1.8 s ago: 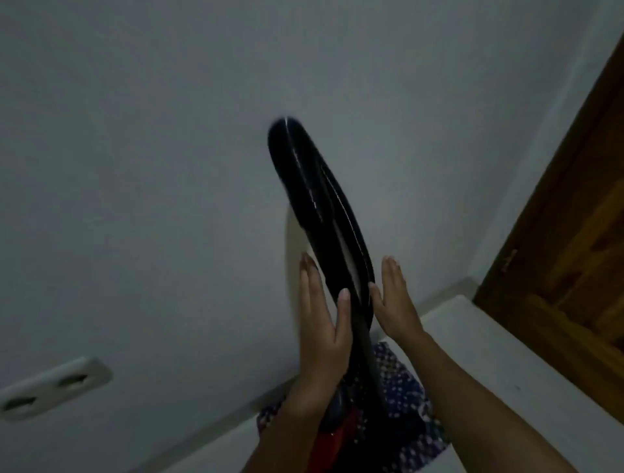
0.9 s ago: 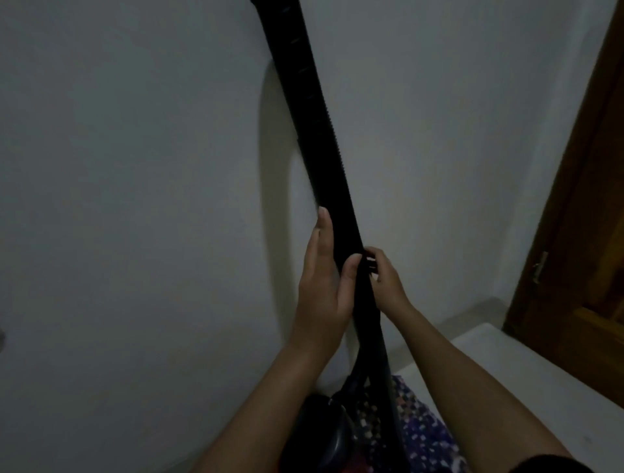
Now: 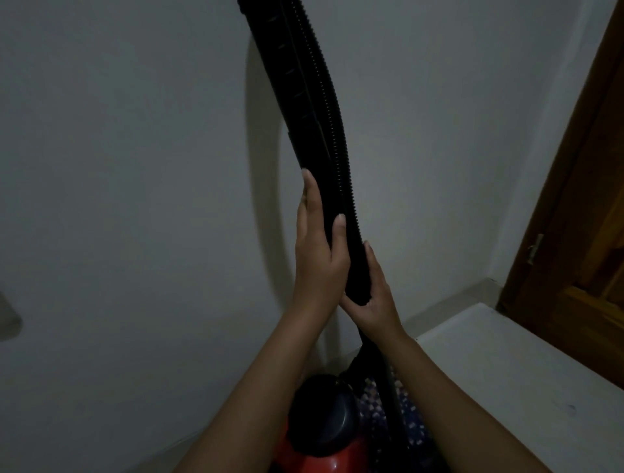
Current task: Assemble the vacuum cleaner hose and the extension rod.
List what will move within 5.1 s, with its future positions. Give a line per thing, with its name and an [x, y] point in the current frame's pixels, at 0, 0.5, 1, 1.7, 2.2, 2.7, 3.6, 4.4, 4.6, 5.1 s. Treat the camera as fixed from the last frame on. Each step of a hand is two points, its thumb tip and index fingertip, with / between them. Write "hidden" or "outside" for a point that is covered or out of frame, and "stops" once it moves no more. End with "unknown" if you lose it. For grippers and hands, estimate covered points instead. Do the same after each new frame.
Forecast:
black vacuum extension rod with hose and floor nozzle: [353, 249] [344, 284] [336, 303] [335, 284] outside hidden hidden hidden outside outside
red and black vacuum cleaner canister: [322, 439] [322, 439] [322, 439] [309, 472] outside hidden outside outside outside outside
left hand: [343, 211]/[307, 165] [315, 231]/[247, 187] [329, 363]/[306, 325] [323, 430]/[335, 393] outside unknown
right hand: [330, 286]/[363, 239] [332, 309]/[357, 249] [331, 313]/[341, 266] [324, 307]/[332, 259] [416, 144]/[455, 70] unknown

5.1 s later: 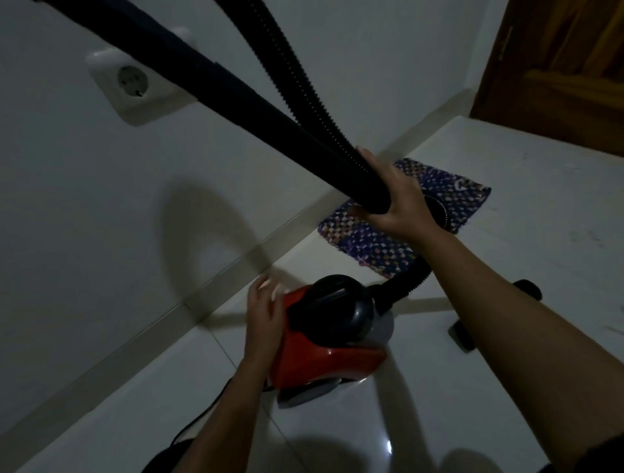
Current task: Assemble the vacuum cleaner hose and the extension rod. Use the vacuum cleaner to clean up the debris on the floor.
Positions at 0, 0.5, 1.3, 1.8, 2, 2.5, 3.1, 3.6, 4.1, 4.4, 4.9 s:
black vacuum extension rod with hose and floor nozzle: [365, 189] [362, 195] [362, 202] [384, 187] [375, 193] [367, 202] [380, 263] [411, 308] [464, 352] [518, 319] [590, 242]
left hand: [284, 289]/[285, 274] [272, 320]/[265, 314] [273, 320]/[261, 316] [393, 152]/[390, 105] [363, 175]/[368, 148] [343, 194]/[356, 174] [368, 267]/[372, 242] [410, 325]/[414, 286] [499, 374]/[474, 336] [560, 335]/[532, 315] outside/[611, 226]
right hand: [349, 204]/[359, 146] [344, 209]/[355, 153] [348, 213]/[354, 166] [368, 203]/[376, 148] [366, 213]/[370, 159] [358, 224]/[370, 164] [416, 254]/[441, 267] [434, 284]/[446, 289] [463, 316]/[468, 313] [502, 287]/[503, 284] [565, 224]/[561, 220]

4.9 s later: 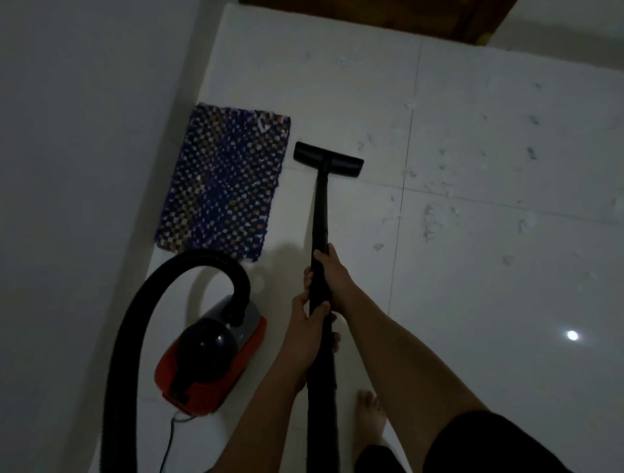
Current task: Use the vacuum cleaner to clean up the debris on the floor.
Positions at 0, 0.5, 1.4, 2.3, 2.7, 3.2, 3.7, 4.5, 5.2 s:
black vacuum extension rod with hose and floor nozzle: [320, 288] [304, 196] [297, 77] [305, 158] [331, 110] [347, 77] [368, 77] [373, 165] [441, 108]
left hand: [329, 301]/[321, 288] [307, 198]/[302, 195] [301, 69]/[299, 68] [308, 148]/[303, 149] [338, 96]/[332, 100] [356, 62]/[348, 70] [378, 58]/[373, 66] [382, 148]/[385, 146] [461, 89]/[458, 99]
right hand: [313, 254]/[311, 245] [298, 173]/[299, 167] [289, 68]/[288, 58] [302, 138]/[303, 134] [326, 95]/[327, 91] [342, 64]/[343, 60] [361, 64]/[361, 60] [370, 148]/[369, 145] [427, 96]/[425, 93]

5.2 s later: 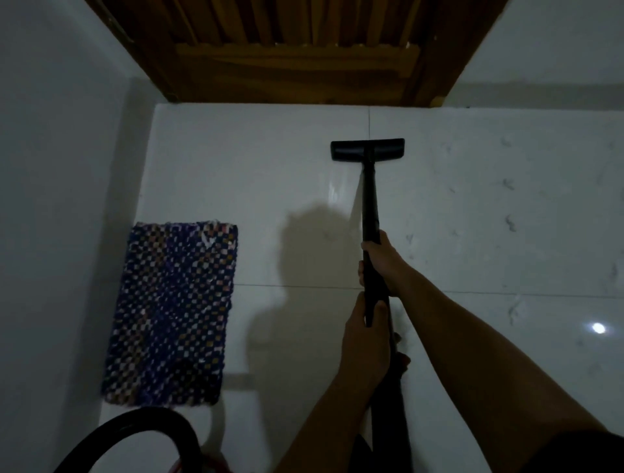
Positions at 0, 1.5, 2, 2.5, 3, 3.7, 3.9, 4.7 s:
black vacuum extension rod with hose and floor nozzle: [374, 283] [344, 419] outside outside outside outside outside outside
left hand: [384, 299]/[387, 294] [352, 467]/[360, 454] outside outside outside outside outside outside
right hand: [361, 247]/[361, 236] [338, 356]/[338, 336] [347, 447]/[349, 414] outside outside outside outside outside

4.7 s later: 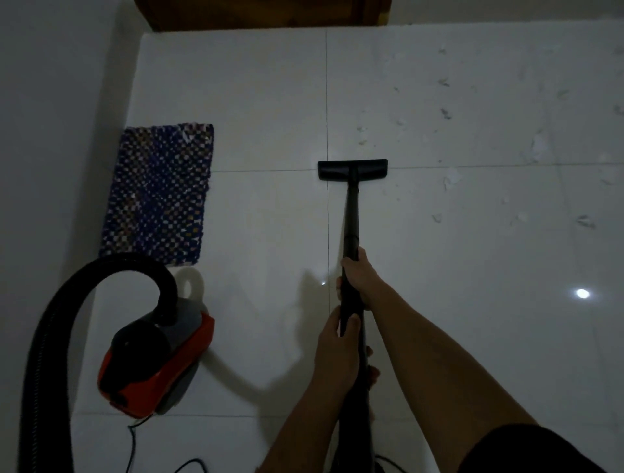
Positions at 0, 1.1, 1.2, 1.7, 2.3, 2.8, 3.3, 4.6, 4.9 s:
black vacuum extension rod with hose and floor nozzle: [351, 295] [375, 120] [380, 108] [406, 56] [436, 45] [462, 62] [458, 111] [437, 240] [418, 278]
left hand: [359, 313]/[360, 300] [382, 102]/[380, 106] [385, 94]/[385, 95] [414, 34]/[409, 40] [448, 19]/[441, 26] [476, 38]/[468, 43] [474, 91]/[465, 94] [458, 243]/[454, 235] [435, 288]/[436, 280]
right hand: [342, 265]/[348, 250] [367, 108]/[371, 102] [371, 99]/[375, 93] [396, 50]/[396, 48] [425, 38]/[426, 38] [450, 55]/[450, 53] [445, 101]/[446, 96] [422, 214]/[427, 203] [406, 249]/[412, 235]

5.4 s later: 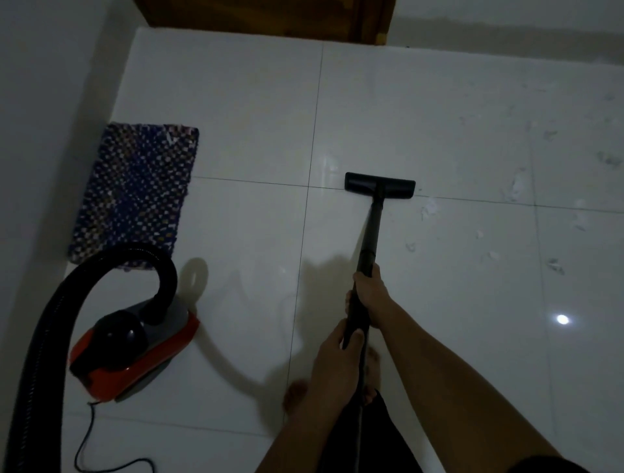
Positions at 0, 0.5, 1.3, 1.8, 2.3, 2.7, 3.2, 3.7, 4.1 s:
black vacuum extension rod with hose and floor nozzle: [358, 312] [383, 225] [310, 337] [285, 445] [337, 439] [384, 389] [419, 329] [324, 420] [214, 463]
left hand: [362, 325]/[367, 312] [388, 228]/[389, 223] [306, 359]/[310, 341] outside/[280, 465] outside/[342, 465] [396, 421]/[401, 404] [434, 351]/[434, 340] [305, 464]/[320, 444] outside
right hand: [355, 278]/[360, 264] [377, 202]/[381, 194] [313, 297]/[326, 282] [291, 390]/[309, 367] [341, 386]/[356, 365] [384, 339]/[397, 321] [412, 291]/[423, 278] [341, 371]/[357, 358] [244, 402]/[278, 385]

